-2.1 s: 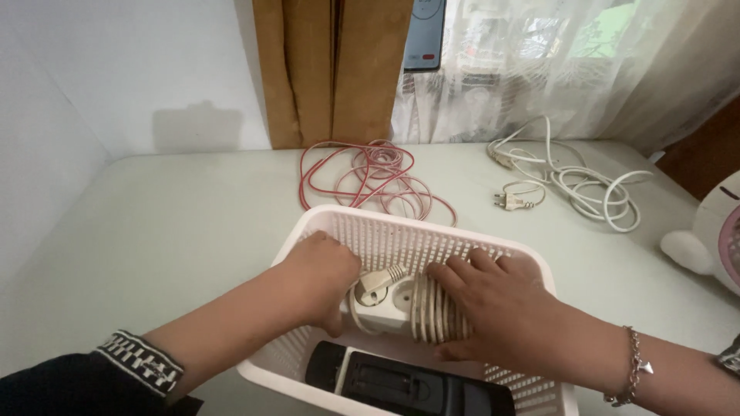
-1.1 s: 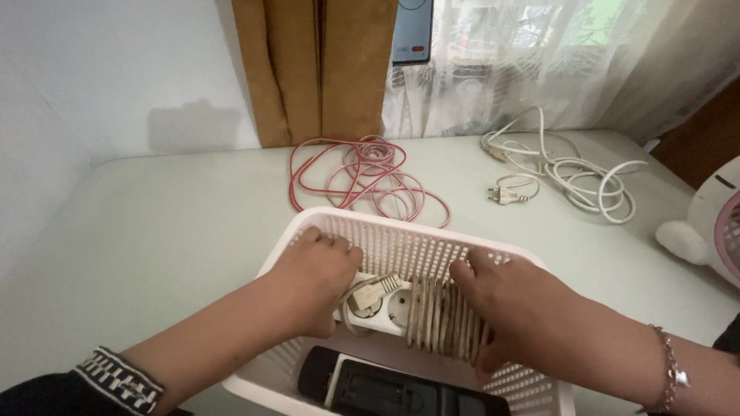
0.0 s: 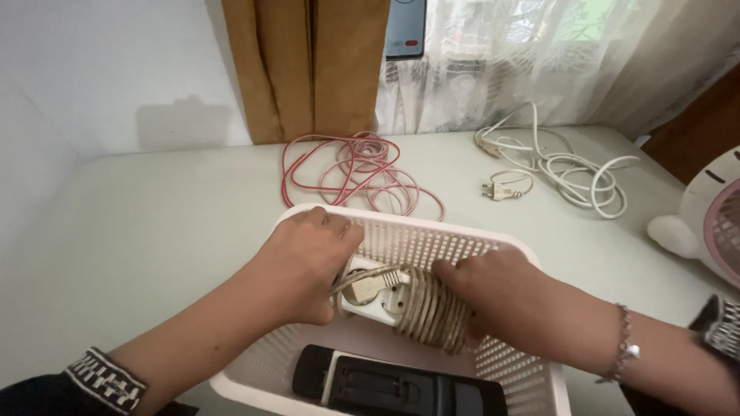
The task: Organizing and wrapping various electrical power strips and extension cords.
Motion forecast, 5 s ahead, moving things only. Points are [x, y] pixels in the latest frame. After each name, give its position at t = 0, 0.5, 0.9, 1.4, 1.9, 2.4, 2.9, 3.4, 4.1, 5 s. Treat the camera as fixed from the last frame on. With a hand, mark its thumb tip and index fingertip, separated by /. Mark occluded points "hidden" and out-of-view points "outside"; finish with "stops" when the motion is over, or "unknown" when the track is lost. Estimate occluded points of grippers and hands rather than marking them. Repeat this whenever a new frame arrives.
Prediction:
white power strip with wrapped cord: [388, 296] [386, 296] [385, 306] [384, 293] [383, 295] [388, 288] [384, 266] [383, 261] [384, 257] [376, 262]
pale pink plastic basket: [393, 329] [393, 329] [393, 329] [393, 329] [393, 329] [393, 329] [393, 329] [393, 329] [397, 301] [394, 302]
left hand: [319, 296]/[345, 245] [320, 306]/[343, 254] [334, 337]/[335, 274] [336, 303]/[335, 262] [335, 313]/[350, 257] [339, 309]/[345, 245] [333, 260]/[361, 212] [331, 266]/[364, 207] [344, 274]/[355, 219] [319, 275]/[329, 220]
right hand: [474, 333]/[449, 282] [461, 312]/[448, 283] [464, 312]/[452, 286] [450, 355]/[450, 286] [446, 344]/[444, 291] [454, 339]/[447, 283] [433, 324]/[445, 261] [433, 322]/[437, 251] [438, 305]/[421, 236] [433, 309]/[411, 239]

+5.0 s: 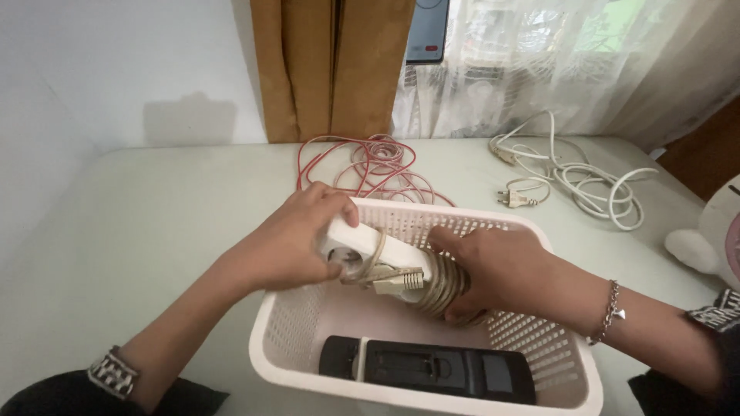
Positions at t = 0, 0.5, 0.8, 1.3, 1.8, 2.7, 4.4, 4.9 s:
white power strip with wrapped cord: [398, 268] [391, 308] [387, 301] [252, 258] [204, 214] [192, 224] stops
pale pink plastic basket: [423, 310] [421, 351] [416, 345] [279, 282] [226, 226] [209, 232] stops
cream power cord with plug: [526, 186] [526, 186] [526, 186] [526, 186] [526, 186] [544, 245] [502, 309] [444, 318]
left hand: [342, 279]/[353, 224] [294, 320]/[340, 246] [290, 318]/[318, 239] [196, 322]/[161, 250] [159, 270]/[97, 202] [440, 360]/[440, 291] unknown
right hand: [454, 317]/[433, 247] [459, 358]/[430, 278] [449, 287]/[440, 248] [521, 234]/[511, 192] [549, 206]/[566, 187] [479, 322]/[474, 312] [527, 279]/[526, 264] [492, 363]/[473, 342]

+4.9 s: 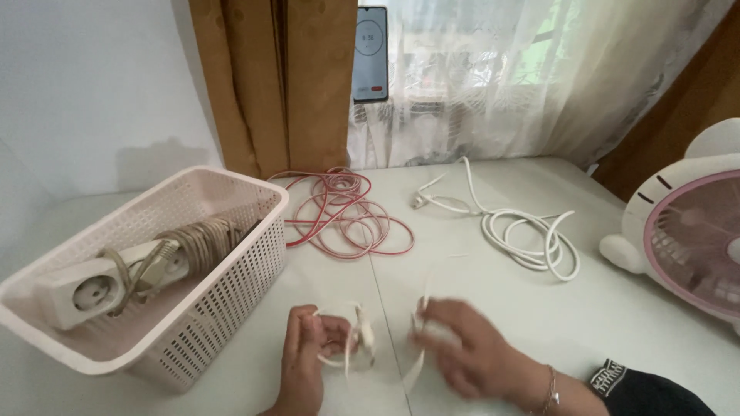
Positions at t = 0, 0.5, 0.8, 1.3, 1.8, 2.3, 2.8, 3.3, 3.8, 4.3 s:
cream power cord with plug: [387, 337] [387, 311] [392, 319] [408, 320] [437, 305] [421, 346] [421, 343] [415, 350] [422, 311] [414, 312]
left hand: [316, 318]/[329, 318] [318, 323]/[338, 324] [339, 331]/[350, 331] [379, 367]/[377, 336] [400, 402]/[410, 360] [394, 392]/[400, 366] [384, 354]/[394, 353] [375, 349]/[387, 362] [388, 380]/[367, 314] [355, 339]/[373, 346]
right hand: [439, 377]/[417, 358] [421, 312]/[399, 289] [394, 370]/[381, 348] [406, 342]/[410, 315] [431, 298]/[448, 287] [430, 346]/[405, 321] [420, 354]/[418, 329] [421, 359]/[416, 338] [435, 308]/[439, 290] [427, 322]/[422, 308]

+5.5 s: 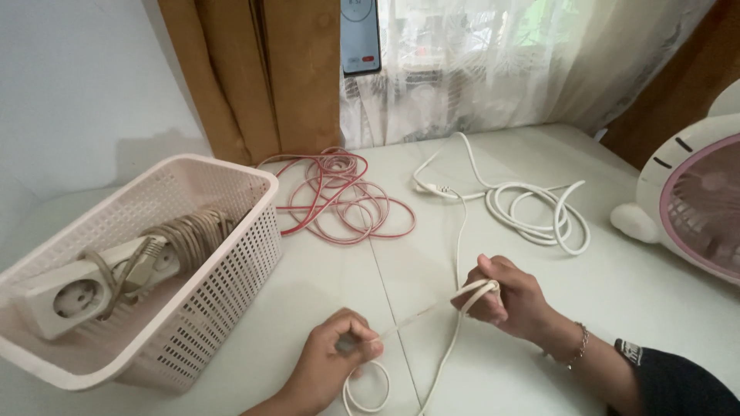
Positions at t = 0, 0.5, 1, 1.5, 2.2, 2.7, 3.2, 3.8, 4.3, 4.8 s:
cream power cord with plug: [457, 306] [454, 304] [458, 293] [483, 237] [469, 254] [440, 287] [444, 281] [450, 314] [456, 328] [462, 309]
left hand: [379, 341]/[371, 345] [381, 365]/[381, 368] [378, 359]/[384, 373] [347, 307]/[388, 347] [356, 327]/[362, 372] [333, 311]/[352, 351] [348, 313]/[352, 317] [349, 326]/[346, 344] [375, 352]/[366, 344] [387, 372]/[386, 368]
right hand: [482, 255]/[502, 303] [472, 265]/[490, 310] [488, 255]/[468, 290] [525, 213]/[496, 193] [459, 258]/[462, 236] [430, 319]/[442, 288] [431, 321]/[443, 281] [448, 344]/[462, 324] [475, 305]/[490, 341] [505, 273]/[503, 323]

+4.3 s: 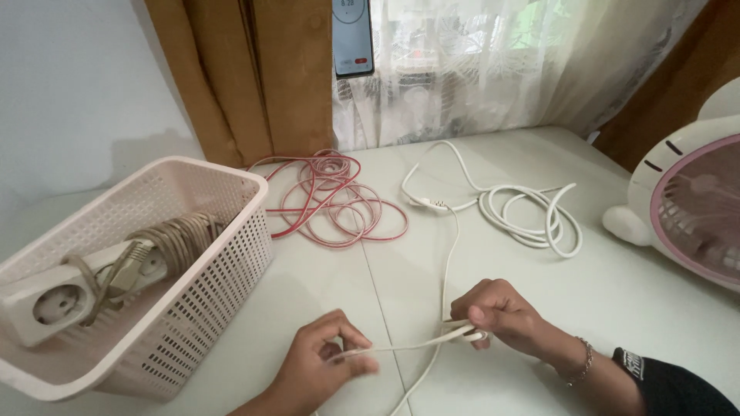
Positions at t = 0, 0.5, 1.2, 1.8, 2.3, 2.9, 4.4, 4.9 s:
cream power cord with plug: [453, 333] [459, 314] [473, 263] [497, 239] [508, 232] [512, 220] [440, 257] [426, 299]
left hand: [373, 358]/[363, 350] [384, 378]/[384, 374] [361, 385]/[371, 395] [381, 409]/[365, 406] [307, 319]/[321, 325] [317, 316]/[326, 345] [345, 144]/[313, 81] [355, 159]/[329, 115]
right hand: [471, 310]/[487, 346] [501, 278]/[500, 328] [506, 245]/[488, 253] [536, 227]/[512, 222] [548, 213]/[524, 211] [537, 207]/[527, 197] [442, 283]/[452, 276] [442, 314]/[468, 325]

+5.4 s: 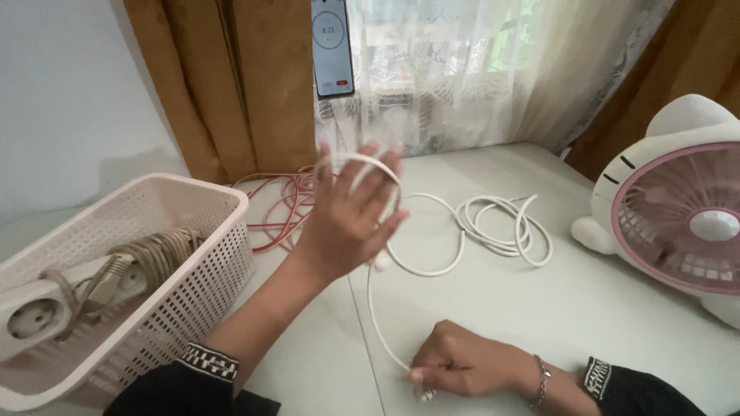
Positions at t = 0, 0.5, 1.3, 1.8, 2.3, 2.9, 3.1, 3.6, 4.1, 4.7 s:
cream power cord with plug: [399, 358] [439, 347] [481, 276] [469, 270] [441, 299] [429, 323] [426, 325] [437, 350] [426, 330] [457, 272]
left hand: [398, 207]/[389, 158] [348, 189]/[337, 182] [326, 281]/[314, 293] [369, 339]/[343, 332] [355, 273]/[360, 247] [409, 325]/[421, 298] [412, 330]/[416, 325] [419, 365]/[415, 352] [395, 312]/[391, 326] [382, 299]/[376, 286]
right hand: [414, 375]/[438, 384] [457, 336]/[470, 367] [517, 246]/[505, 280] [508, 255]/[468, 250] [464, 291]/[437, 293] [453, 313]/[425, 323] [444, 338]/[414, 334] [458, 321]/[429, 369] [443, 300]/[432, 344] [492, 245]/[468, 265]

